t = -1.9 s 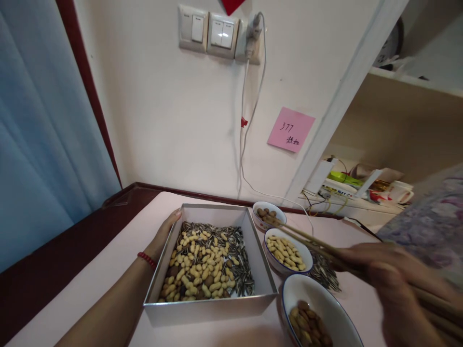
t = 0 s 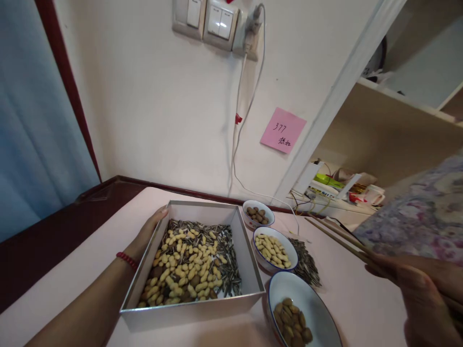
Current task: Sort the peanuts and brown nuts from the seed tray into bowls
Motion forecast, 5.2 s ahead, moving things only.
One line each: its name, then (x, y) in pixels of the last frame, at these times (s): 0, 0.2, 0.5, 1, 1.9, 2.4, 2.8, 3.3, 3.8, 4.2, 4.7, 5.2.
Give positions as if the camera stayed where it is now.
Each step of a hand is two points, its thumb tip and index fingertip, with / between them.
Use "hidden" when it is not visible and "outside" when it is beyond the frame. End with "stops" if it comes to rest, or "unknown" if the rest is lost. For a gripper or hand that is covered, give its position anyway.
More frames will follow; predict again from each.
pair of wooden chopsticks: hidden (336, 255) (242, 232) (232, 227) (252, 243) (270, 256) (245, 251) (273, 256) (308, 262) (231, 234) (221, 226) (222, 223)

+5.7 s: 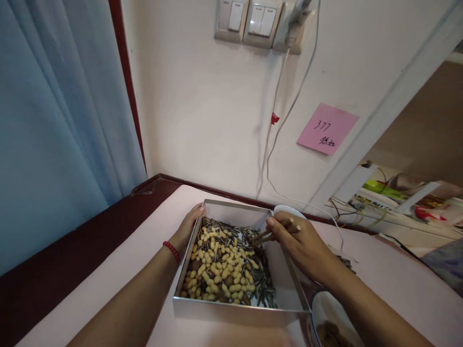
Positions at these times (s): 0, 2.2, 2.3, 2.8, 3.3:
pair of wooden chopsticks: (273, 232) hidden (319, 272) (299, 257) outside
left hand: (208, 207)/(213, 204) (209, 206)/(213, 203) (210, 206)/(213, 204) (209, 205)/(213, 204) (208, 197)/(208, 194)

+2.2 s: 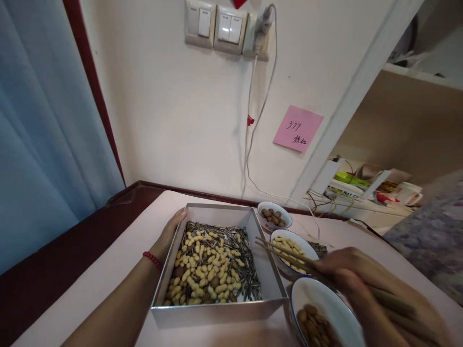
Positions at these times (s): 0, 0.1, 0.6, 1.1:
pair of wooden chopsticks: hidden (290, 261) (275, 250) outside
left hand: (191, 211)/(195, 208) (191, 210)/(196, 208) (190, 210)/(195, 209) (189, 202)/(190, 199)

